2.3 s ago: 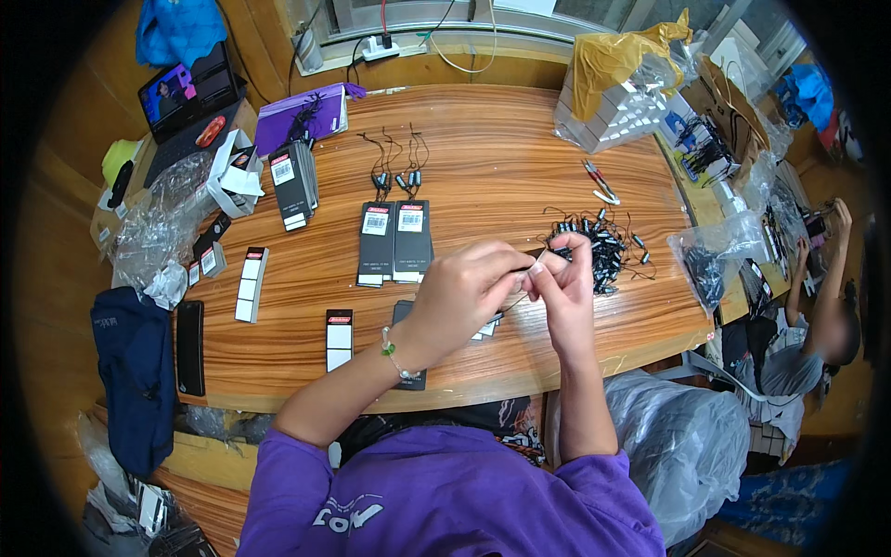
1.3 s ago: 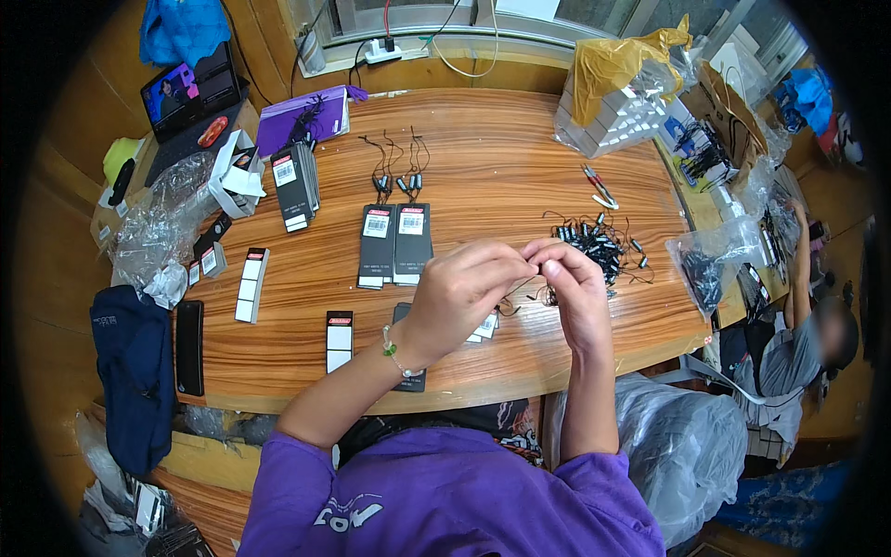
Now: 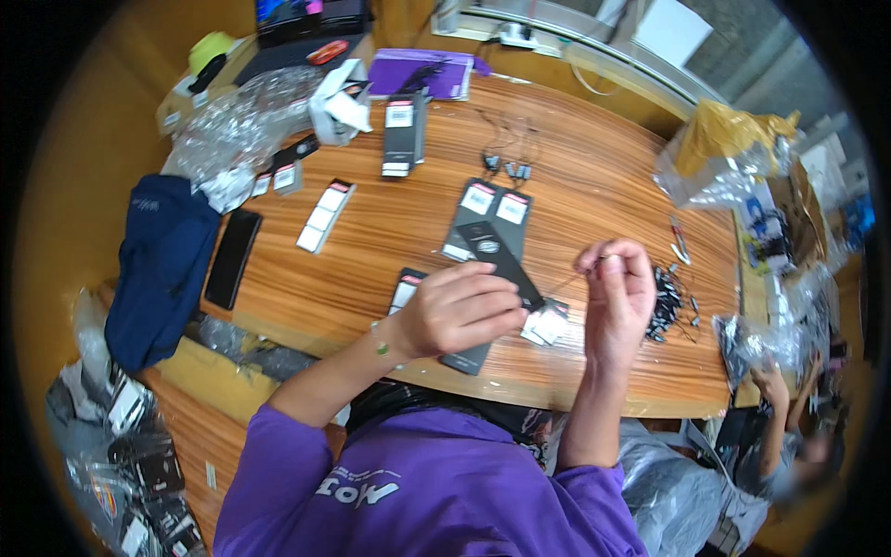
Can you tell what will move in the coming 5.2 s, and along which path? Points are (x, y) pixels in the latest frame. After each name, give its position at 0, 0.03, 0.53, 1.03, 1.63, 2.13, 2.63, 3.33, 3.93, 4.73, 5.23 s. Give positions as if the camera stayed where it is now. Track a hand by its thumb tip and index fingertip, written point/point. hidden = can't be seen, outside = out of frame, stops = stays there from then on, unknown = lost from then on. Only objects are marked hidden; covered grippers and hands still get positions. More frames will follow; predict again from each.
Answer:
black hang tag: (498, 262) (487, 260) (505, 256) (511, 257) (546, 291) (506, 320) (520, 313) (516, 313) (537, 305) (532, 308) (524, 303)
long white label strip: (405, 291) (405, 291) (405, 291) (405, 291) (400, 309) (517, 262) (545, 266) (508, 215) (543, 297) hidden hidden
black string with seal fastener: (560, 285) (558, 278) (571, 278) (583, 291) (565, 281) (547, 269) (569, 265) (565, 263) (573, 275) (590, 283) (548, 273)
left hand: (502, 320)/(516, 313) (497, 319)/(510, 312) (505, 314)/(519, 309) (508, 318)/(523, 307) (404, 300)/(410, 255) (510, 261)/(513, 242) (542, 273)/(552, 259) (535, 279)/(553, 266) (516, 296)/(528, 281) (535, 293)/(537, 279) (534, 271)/(534, 258)
right hand: (602, 256)/(600, 249) (599, 256)/(597, 249) (617, 260)/(611, 250) (649, 267)/(650, 248) (622, 277)/(638, 256) (552, 278)/(568, 251) (569, 277)/(594, 267) (568, 264)/(564, 243) (653, 245)/(642, 242) (639, 276)/(646, 240) (558, 287)/(575, 254)

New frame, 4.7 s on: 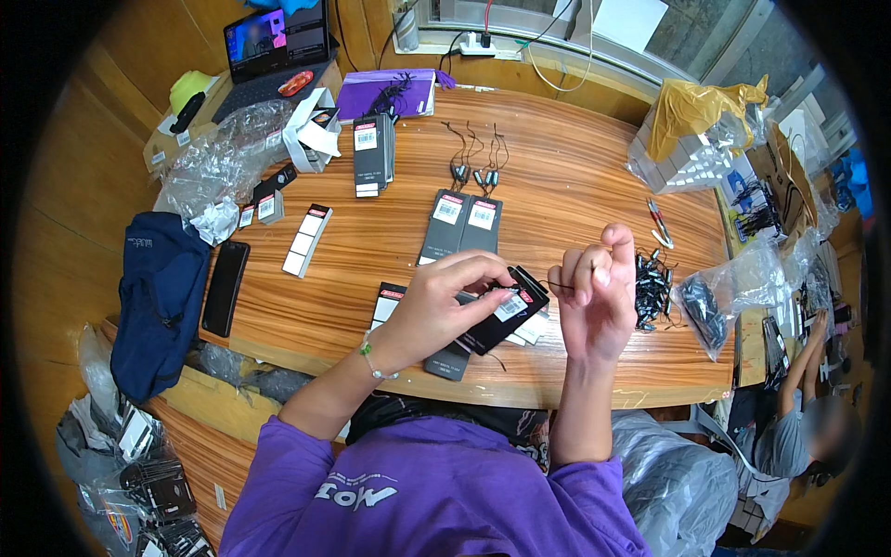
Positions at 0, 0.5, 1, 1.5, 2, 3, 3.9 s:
black hang tag: (498, 315) (490, 310) (500, 304) (509, 294) (496, 314) (490, 319) (474, 233)
black string with seal fastener: (553, 284) (511, 279) (511, 284) (512, 279) (509, 292) (525, 260) (508, 158)
left hand: (505, 300)/(504, 286) (497, 278)/(496, 265) (498, 282)/(502, 269) (496, 276)/(500, 264) (496, 290)/(502, 280) (496, 312)/(488, 244) (476, 223)/(482, 194)
right hand: (602, 270)/(606, 234) (523, 292)/(536, 257) (518, 293)/(531, 263) (523, 288)/(538, 260) (517, 296)/(523, 261) (540, 264)/(500, 277) (546, 81)/(529, 91)

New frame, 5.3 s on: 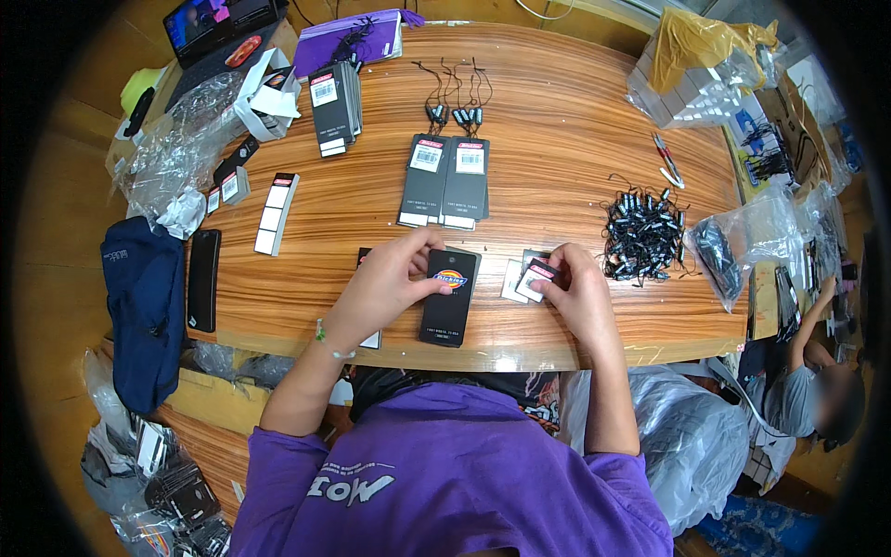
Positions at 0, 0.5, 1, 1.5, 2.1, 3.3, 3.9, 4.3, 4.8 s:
black hang tag: (447, 297) (497, 319) (504, 312) (553, 323) (592, 282) (559, 261) (561, 232) (566, 233) (571, 247)
small barcode tag: (537, 278) (481, 308) (475, 298) (525, 314) (584, 275) (539, 247) (535, 228) (543, 229) (548, 241)
black string with seal fastener: hidden hidden (659, 276) (687, 269) (604, 249) (625, 258) (547, 238) (537, 262) (531, 263)
left hand: (448, 285)/(444, 253) (471, 300)/(474, 268) (464, 291)/(468, 270) (516, 303)/(524, 290) (579, 260)/(591, 252) (533, 237)/(541, 219) (526, 233)/(524, 219) (533, 245)/(533, 233) (531, 256)/(537, 243)
right hand: (539, 284)/(555, 266) (497, 302)/(510, 271) (666, 281)/(670, 276) (689, 280)/(698, 270) (607, 253)/(602, 240) (653, 251)/(639, 247) (552, 247)/(557, 248) (550, 242)/(553, 247) (555, 243)/(567, 239)

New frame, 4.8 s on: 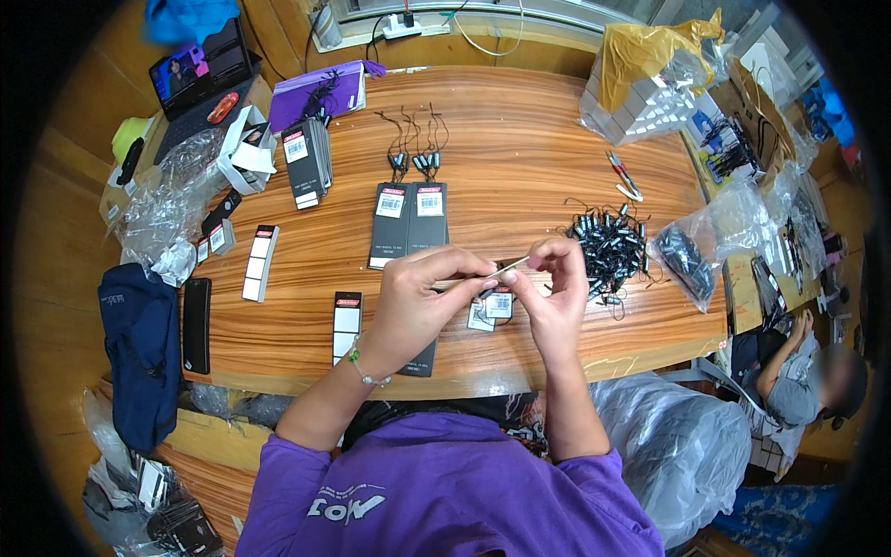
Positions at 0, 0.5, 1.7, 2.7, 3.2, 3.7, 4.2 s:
black hang tag: (498, 273) (461, 237) (421, 270) (418, 260) (432, 205) (418, 250) (390, 242)
long white label strip: (347, 327) (347, 327) (337, 338) (382, 186) (342, 160) hidden hidden
black string with seal fastener: (487, 292) (509, 300) (411, 252) (416, 177) (432, 186) (458, 148) (455, 146)
left hand: (484, 286)/(488, 273) (479, 294)/(491, 282) (339, 323)/(330, 288) (405, 191)/(399, 171) (392, 197)/(402, 183) (412, 213)/(408, 190) (396, 196)/(383, 178)
right hand: (508, 271)/(519, 266) (505, 268)/(509, 268) (416, 180)/(408, 153) (427, 167)/(434, 143) (449, 123)/(440, 126) (522, 93)/(507, 89) (511, 94)/(494, 92)

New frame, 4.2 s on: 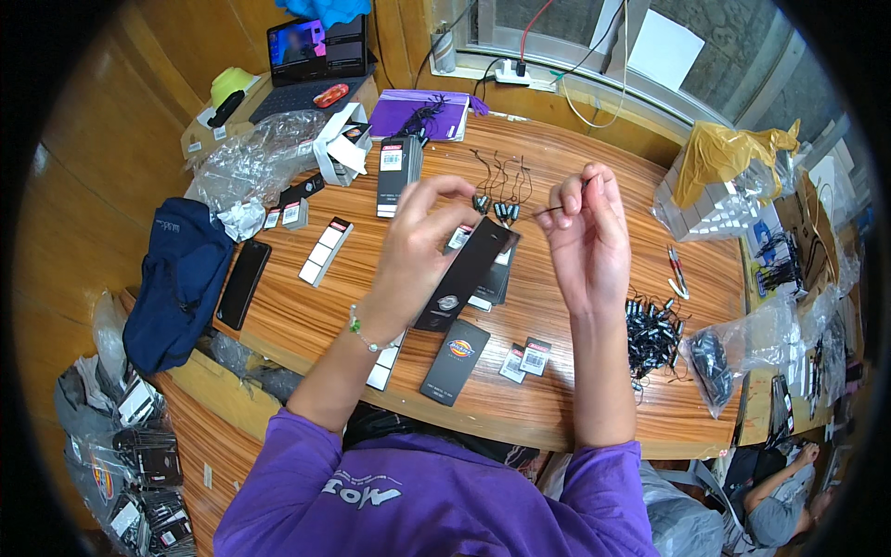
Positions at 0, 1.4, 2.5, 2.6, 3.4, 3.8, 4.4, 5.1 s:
black hang tag: (465, 277) (486, 283) (475, 294) (483, 305) (457, 251) (460, 253) stops
small barcode tag: hidden (493, 278) (479, 287) (485, 299) (466, 233) (469, 237) stops
black string with seal fastener: (546, 212) (491, 237) (483, 249) (480, 245) (502, 212) (488, 194) (486, 204) (484, 203)
left hand: (481, 238)/(475, 219) (467, 225)/(473, 200) (475, 250)/(480, 232) (473, 250)/(477, 231) (462, 237)/(472, 203) (466, 235)/(472, 216) (459, 249)/(458, 218) (457, 358)/(463, 322)
right hand: (604, 180)/(591, 174) (499, 240)/(504, 207) (486, 245)/(489, 215) (487, 245)/(486, 222) (521, 172)/(495, 176) (545, 105)/(530, 108) (497, 140)/(490, 147) (541, 357)/(556, 340)

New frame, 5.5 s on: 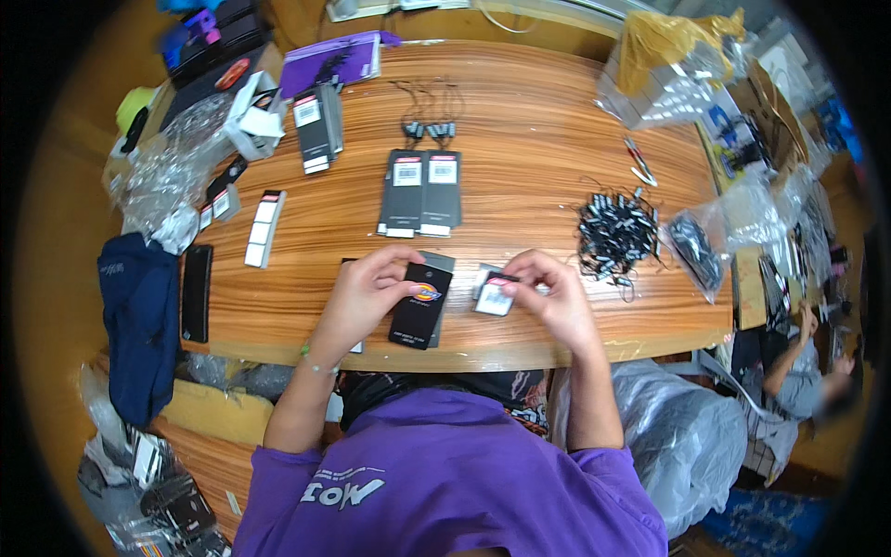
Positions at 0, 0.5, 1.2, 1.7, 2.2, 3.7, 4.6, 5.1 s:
black hang tag: (419, 305) (429, 302) (459, 314) (484, 323) (514, 309) (446, 234) (482, 226) (483, 230)
small barcode tag: (496, 294) (483, 296) (465, 300) (488, 309) (523, 306) (445, 223) (482, 224) hidden
black string with seal fastener: hidden hidden (602, 266) (656, 265) (546, 265) (476, 247) (476, 263) (483, 251)
left hand: (418, 289)/(420, 261) (423, 283)/(422, 253) (451, 294)/(450, 266) (469, 297)/(479, 288) (514, 286)/(522, 284) (432, 224)/(429, 202) (457, 245)/(469, 223) (465, 251)/(473, 229)
right hand: (505, 287)/(509, 273) (533, 258)/(538, 247) (599, 275)/(604, 263) (661, 271)/(660, 266) (555, 273)/(550, 254) (475, 238)/(481, 241) (483, 230)/(480, 242) (492, 236)/(495, 233)

